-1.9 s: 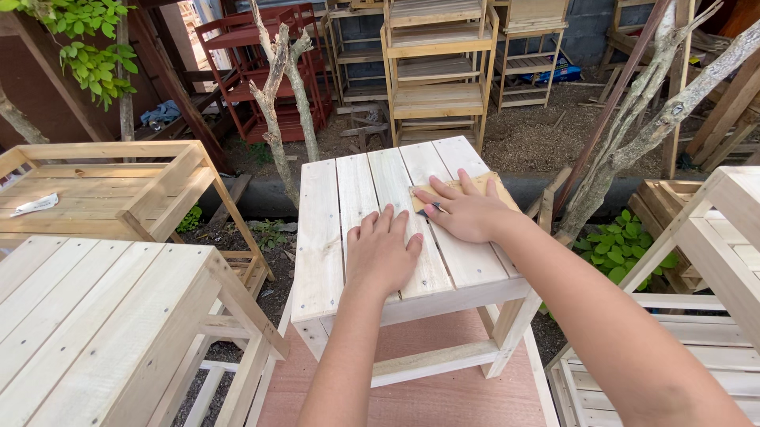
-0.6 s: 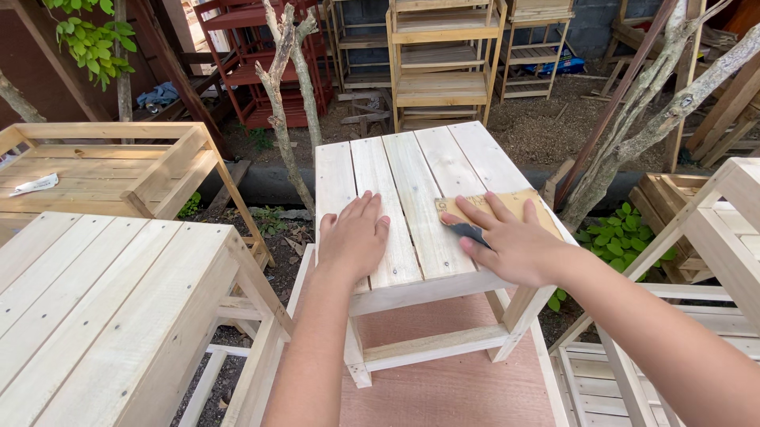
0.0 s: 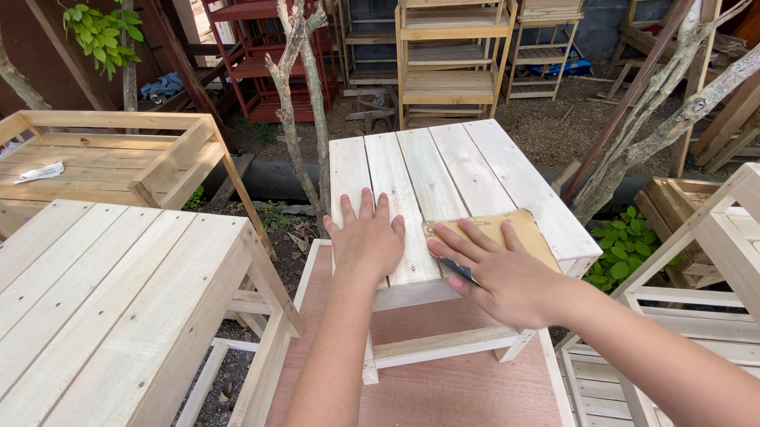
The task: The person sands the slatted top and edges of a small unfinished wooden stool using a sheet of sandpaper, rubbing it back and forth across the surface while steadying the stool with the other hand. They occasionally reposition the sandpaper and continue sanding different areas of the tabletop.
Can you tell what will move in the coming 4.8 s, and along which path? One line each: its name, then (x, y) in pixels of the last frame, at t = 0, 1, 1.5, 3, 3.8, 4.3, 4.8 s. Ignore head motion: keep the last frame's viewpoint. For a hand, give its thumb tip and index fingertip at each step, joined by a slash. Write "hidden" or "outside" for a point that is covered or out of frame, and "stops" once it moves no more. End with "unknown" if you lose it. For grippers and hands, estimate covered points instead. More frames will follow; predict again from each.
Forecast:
tan and black sandpaper sheet: (493, 246) (445, 195) (438, 182) (482, 244) (440, 184) (449, 193) (461, 216)
right hand: (447, 275)/(429, 236) (388, 207)/(386, 178) (377, 188)/(376, 161) (426, 265)/(409, 230) (384, 190)/(383, 162) (394, 202)/(387, 179) (402, 232)/(398, 197)

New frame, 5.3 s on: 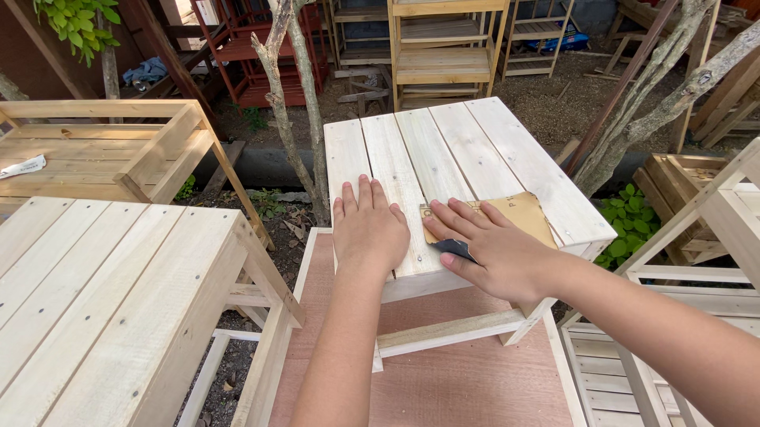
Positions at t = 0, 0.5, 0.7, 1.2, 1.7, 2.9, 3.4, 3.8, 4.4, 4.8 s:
tan and black sandpaper sheet: (488, 225) (509, 235) (480, 193) (513, 215) (567, 224) (563, 218) (528, 238) (467, 181) (453, 186) (481, 169)
left hand: (393, 206)/(372, 182) (393, 205)/(371, 179) (396, 204)/(374, 180) (393, 206)/(371, 181) (393, 207)/(371, 182) (393, 208)/(371, 183) (393, 207)/(371, 181) (393, 207)/(372, 182) (396, 207)/(373, 176) (460, 201)/(425, 151)
right hand: (428, 254)/(416, 206) (446, 261)/(427, 206) (420, 212)/(412, 177) (454, 237)/(433, 201) (498, 243)/(471, 198) (502, 238)/(482, 196) (471, 267)/(448, 219) (404, 197)/(399, 161) (400, 197)/(393, 172) (522, 131)/(468, 145)

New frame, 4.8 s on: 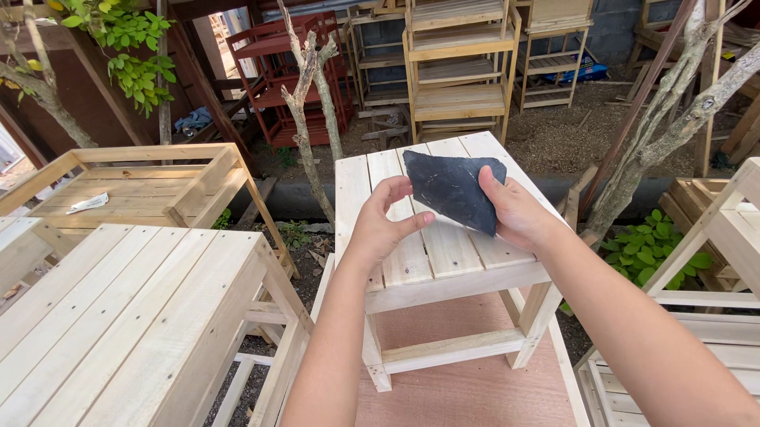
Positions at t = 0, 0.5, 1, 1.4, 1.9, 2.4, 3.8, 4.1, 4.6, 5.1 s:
tan and black sandpaper sheet: (454, 190) (419, 240) (414, 228) (424, 200) (427, 210) (432, 225) (428, 217) (431, 236) (430, 262) (403, 265)
left hand: (436, 216)/(410, 176) (439, 265)/(435, 220) (471, 223)/(458, 198) (477, 191)/(456, 169) (476, 200)/(458, 181) (482, 221)/(464, 197) (483, 214)/(467, 191) (489, 229)/(468, 208) (485, 257)/(459, 234) (459, 259)/(435, 234)
right hand: (480, 157)/(445, 170) (490, 185)/(487, 167) (485, 210)/(482, 186) (488, 211)/(485, 186) (500, 206)/(501, 185) (502, 205)/(502, 183) (508, 209)/(507, 189) (506, 208)/(506, 187) (507, 208)/(506, 184) (501, 214)/(498, 192)

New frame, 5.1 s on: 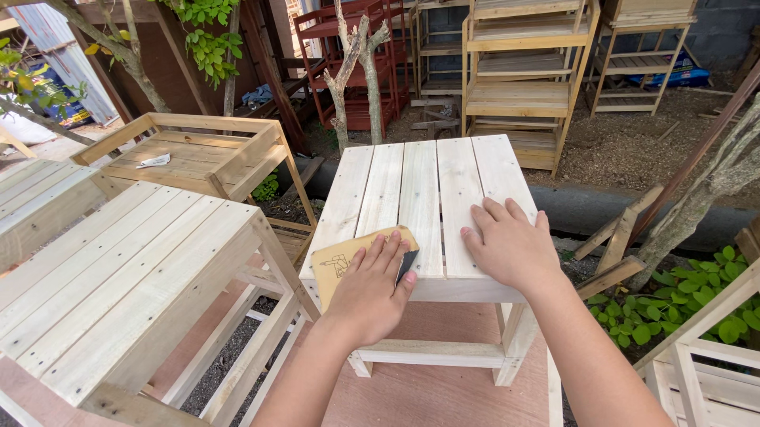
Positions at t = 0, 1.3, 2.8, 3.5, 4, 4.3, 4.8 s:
tan and black sandpaper sheet: (361, 264) (331, 234) (333, 242) (320, 256) (320, 259) (338, 211) (328, 240)
left hand: (411, 268)/(402, 240) (359, 237)/(350, 212) (354, 255)/(340, 224) (360, 260)/(352, 230) (361, 264)/(349, 234) (371, 217)/(362, 205) (365, 244)/(354, 218)
right hand: (468, 231)/(476, 207) (451, 235)/(462, 211) (451, 241)/(460, 216) (450, 244)/(457, 217) (451, 248)/(456, 221) stops

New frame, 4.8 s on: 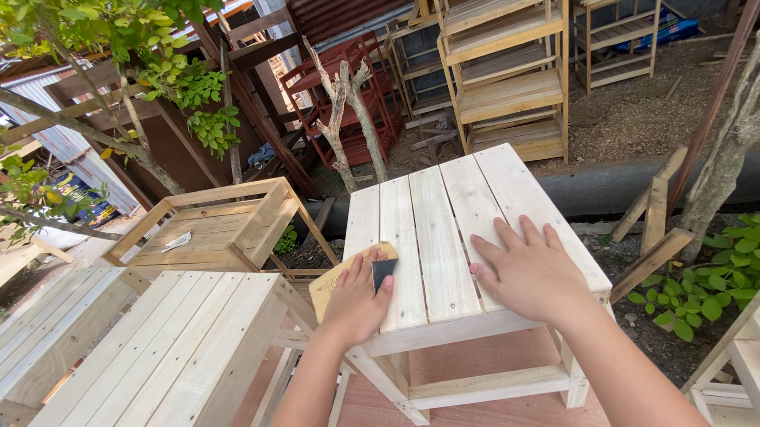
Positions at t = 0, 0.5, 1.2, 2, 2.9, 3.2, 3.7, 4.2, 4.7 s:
tan and black sandpaper sheet: (353, 279) (355, 293) (361, 263) (361, 250) (352, 313) (359, 246) (368, 257) (357, 291) (348, 319)
left hand: (390, 275)/(373, 251) (390, 301)/(377, 271) (400, 264)/(390, 238) (402, 244)/(383, 222) (389, 315)/(373, 279) (395, 236)/(378, 219) (408, 250)/(393, 228) (398, 290)/(376, 260) (389, 330)/(374, 286)
right hand: (477, 265)/(475, 235) (477, 266)/(474, 236) (477, 266)/(476, 236) (480, 267)/(476, 238) (480, 266)/(477, 237) (479, 270)/(476, 239) (480, 271)/(477, 239) (479, 276)/(476, 244) (481, 279)/(477, 250)

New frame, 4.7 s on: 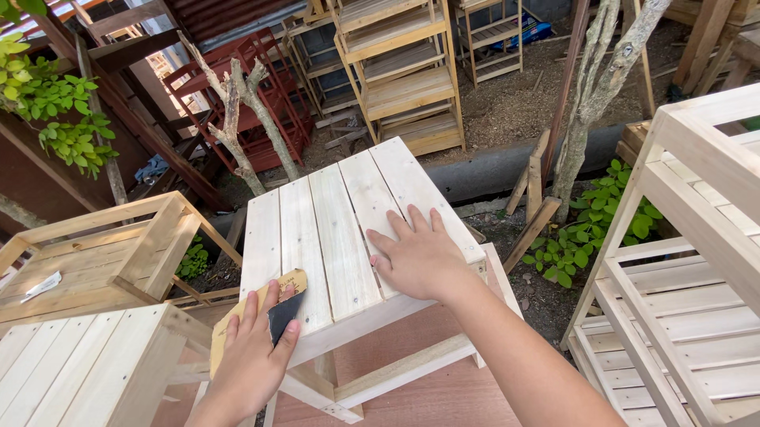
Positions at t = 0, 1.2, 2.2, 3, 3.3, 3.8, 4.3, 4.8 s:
tan and black sandpaper sheet: (255, 318) (268, 306) (267, 249) (276, 305) (292, 245) (306, 269) (308, 293) (304, 265)
left hand: (298, 320)/(280, 281) (312, 304)/(301, 270) (310, 235)/(289, 218) (317, 303)/(307, 273) (330, 236)/(318, 216) (343, 267)/(336, 243) (351, 295)/(343, 265) (344, 259)/(337, 234)
right hand: (375, 254)/(372, 230) (373, 233)/(372, 207) stops

